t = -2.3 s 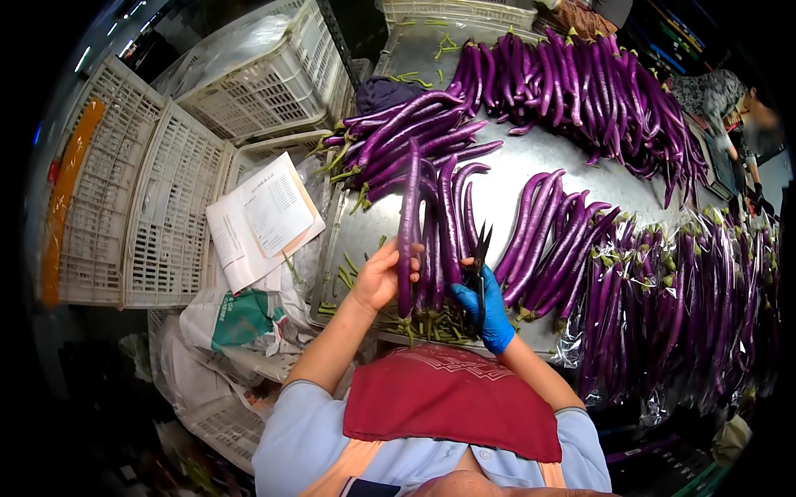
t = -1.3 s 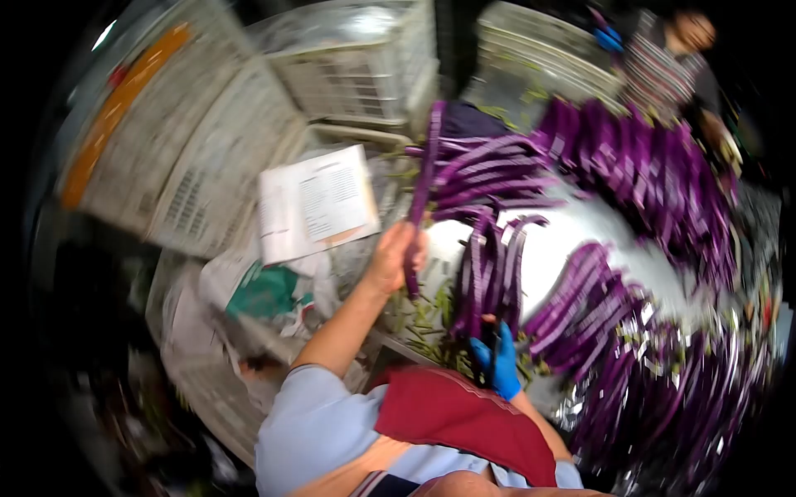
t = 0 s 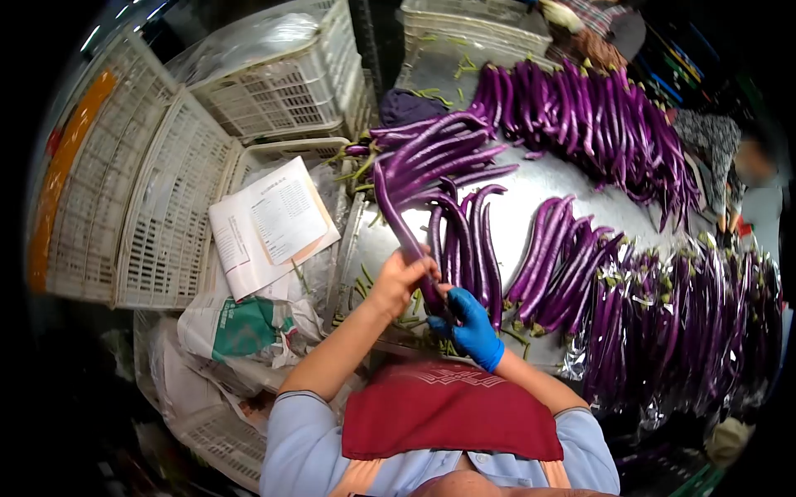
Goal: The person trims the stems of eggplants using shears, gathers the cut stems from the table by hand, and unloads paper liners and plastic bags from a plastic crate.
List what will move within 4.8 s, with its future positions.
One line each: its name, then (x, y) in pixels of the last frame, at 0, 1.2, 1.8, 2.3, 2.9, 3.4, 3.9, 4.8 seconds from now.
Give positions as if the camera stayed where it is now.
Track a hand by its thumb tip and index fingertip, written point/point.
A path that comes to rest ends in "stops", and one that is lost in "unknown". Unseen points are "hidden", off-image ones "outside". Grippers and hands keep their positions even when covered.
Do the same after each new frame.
black shears: (449, 311) (475, 306) (486, 306) (487, 303) (490, 301) (488, 303) (499, 300) (508, 299)
long purple eggplant: (400, 230) (438, 237) (468, 244) (471, 246) (476, 246) (466, 237) (430, 221) (444, 129)
left hand: (426, 259)/(427, 244) (433, 244)/(451, 248) (464, 306)/(472, 273) (467, 308)/(476, 276) (471, 306)/(479, 276) (469, 276)/(474, 264) (434, 238)/(438, 222) (441, 149)/(446, 133)
right hand: (432, 320)/(440, 288) (455, 306)/(454, 286) (467, 313)/(470, 285) (469, 317)/(471, 287) (473, 316)/(475, 286) (471, 316)/(474, 288) (481, 308)/(486, 286) (491, 316)/(496, 296)

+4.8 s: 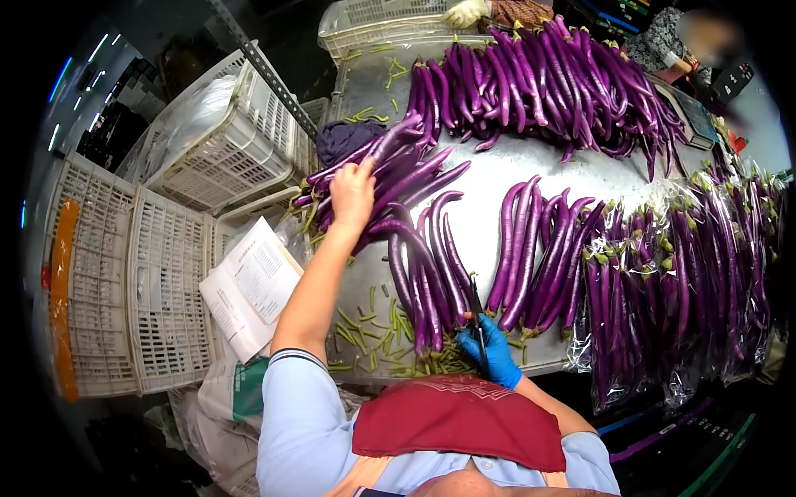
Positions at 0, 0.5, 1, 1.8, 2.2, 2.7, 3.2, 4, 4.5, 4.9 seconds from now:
black shears: (478, 317) (495, 317) (492, 308) (436, 286) (415, 289) (432, 293) (434, 311) (431, 315) (459, 368) (454, 363)
small bunch of thick purple eggplants: (417, 280) (417, 280) (432, 283) (402, 310) (387, 310) (370, 303) (372, 291) (362, 303) (356, 292) (382, 287)
left hand: (372, 179)/(372, 162) (378, 212)/(374, 194) (428, 291)/(396, 256) (387, 328)/(410, 312) (394, 318)/(398, 283) (357, 300)/(391, 276) (361, 301)/(391, 263) (344, 294)/(377, 261) (337, 271)/(372, 244) (384, 272)/(397, 249)
right hand: (462, 339)/(465, 316) (477, 330)/(481, 309) (477, 321)/(478, 301) (423, 297)/(419, 272) (396, 308)/(397, 280) (414, 311)/(411, 280) (411, 338)/(412, 310) (425, 341)/(425, 308) (462, 383)/(444, 365) (454, 380)/(447, 357)

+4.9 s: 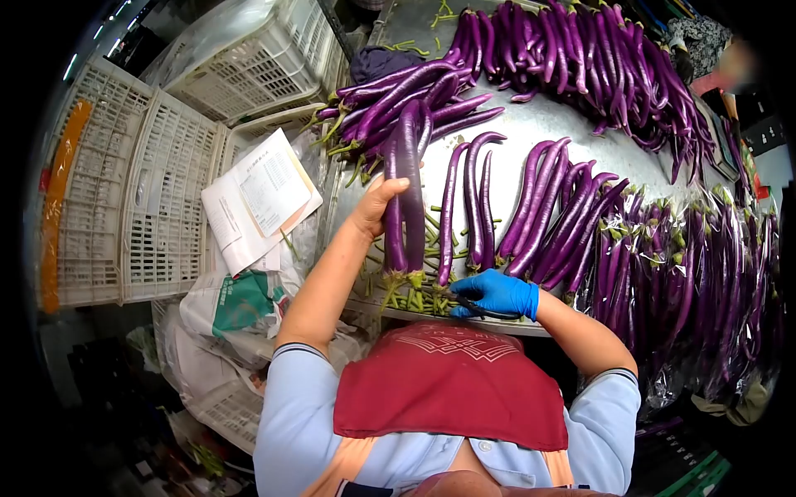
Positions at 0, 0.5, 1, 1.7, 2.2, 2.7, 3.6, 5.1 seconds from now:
black shears: (458, 298) (461, 293) (450, 297) (456, 305) (462, 297) (472, 298) (532, 306) (514, 253)
small bunch of thick purple eggplants: (404, 193) (409, 184) (419, 177) (440, 115) (414, 100) (388, 114) (528, 200) (526, 207)
small bunch of curved purple eggplants: (469, 205) (469, 205) (469, 205) (469, 205) (469, 205) (469, 205) (469, 205) (462, 182)
left hand: (406, 182)/(422, 167) (419, 177)/(417, 161) (433, 182)/(427, 158) (430, 155)/(427, 109) (409, 122)/(403, 86) (405, 92)/(407, 87) (551, 203)/(548, 198) (441, 162)/(478, 137)
right hand: (456, 315)/(450, 292) (459, 312)/(456, 287) (452, 310)/(455, 287) (456, 309)/(454, 299) (453, 302)/(461, 294) (462, 305)/(465, 288) (521, 321)/(515, 302) (500, 263)/(500, 243)

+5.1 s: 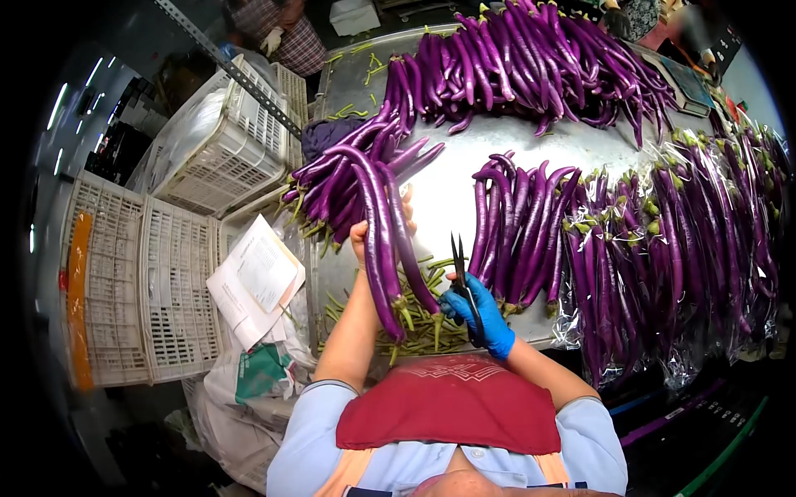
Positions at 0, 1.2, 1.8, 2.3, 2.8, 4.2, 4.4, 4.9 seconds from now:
black shears: (463, 283) (434, 286) (414, 301) (387, 314) (470, 319) (469, 336) (442, 334) (409, 323)
small bunch of curved purple eggplants: (388, 236) (403, 266) (399, 264) (371, 252) (344, 249) (355, 222) (372, 218) (405, 183)
left hand: (367, 223)/(399, 189) (387, 253)/(404, 253) (399, 272)/(407, 256) (367, 259)/(396, 246) (333, 252)/(357, 214) (366, 250)/(385, 227) (381, 253)/(399, 229) (403, 239)/(405, 179)
right hand: (449, 296)/(448, 277) (416, 301)/(416, 283) (405, 311)/(408, 282) (394, 324)/(381, 299) (461, 338)/(462, 310) (452, 349)/(455, 331) (427, 345)/(432, 325) (428, 337)/(426, 318)

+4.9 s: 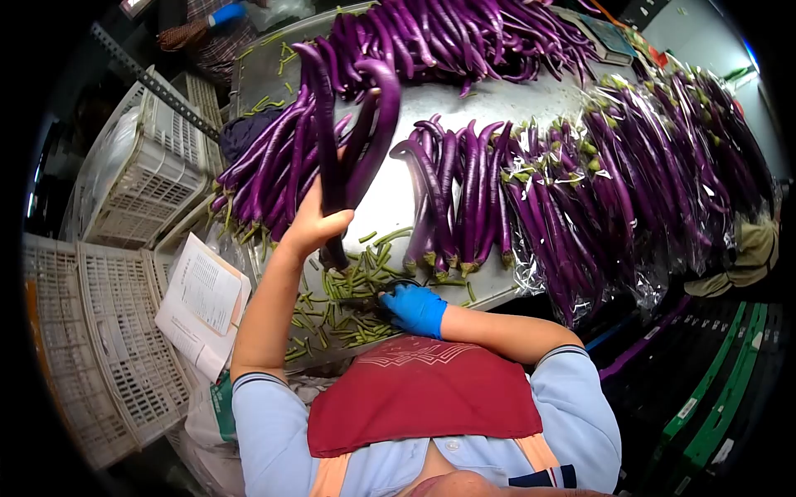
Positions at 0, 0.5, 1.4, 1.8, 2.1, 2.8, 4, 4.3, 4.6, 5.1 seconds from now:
small bunch of curved purple eggplants: (345, 155) (437, 175) hidden hidden hidden hidden hidden hidden hidden hidden
large bundle of purple eggplants: (460, 199) (460, 199) (441, 194) (438, 189) (457, 99) (429, 198) (435, 180) (434, 180) (408, 148) (455, 16)
left hand: (351, 215)/(340, 154) (457, 191)/(445, 160) (409, 167)/(419, 172) (413, 168)/(426, 174) (428, 142)/(434, 76) (378, 197)/(388, 153) (424, 198)/(436, 201) (416, 201)/(416, 191) (402, 166)/(395, 148) outside
right hand: (394, 316)/(386, 297) (493, 246)/(495, 229) (473, 176)/(470, 180) (465, 170)/(446, 172) (480, 149)/(462, 125) (490, 204)/(476, 174) (456, 198)/(443, 200) (452, 205)/(436, 205) (456, 157)/(435, 139) (520, 3)/(496, 6)

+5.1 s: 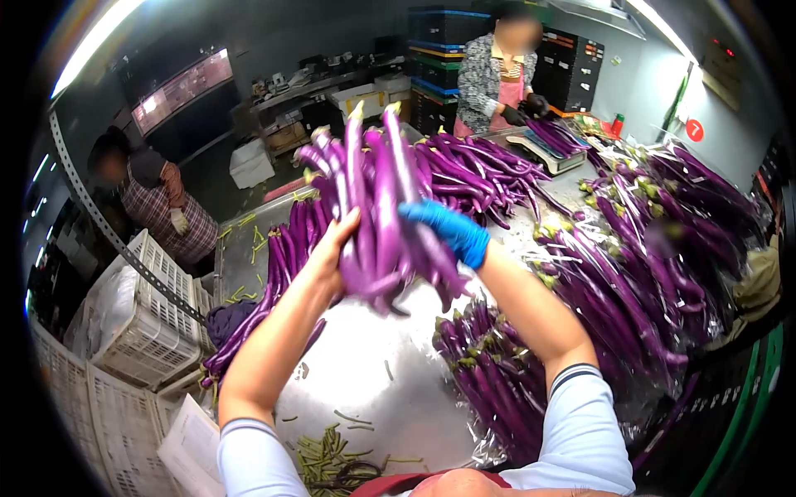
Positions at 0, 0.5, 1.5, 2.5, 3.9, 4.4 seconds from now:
black shears: (348, 475) hidden hidden (337, 483) (331, 380) (337, 378)
large bundle of purple eggplants: (377, 211) (400, 161) (397, 168) stops
left hand: (356, 211)/(371, 212) (403, 173)/(390, 167) (311, 330)/(310, 314) (266, 453)/(267, 445) (297, 413)/(280, 398) (293, 414)/(279, 402)
right hand: (403, 209)/(391, 211) (418, 155)/(427, 138) (388, 189)/(389, 190) (362, 485)/(357, 476) (353, 391)/(346, 379) (361, 405)/(356, 398)

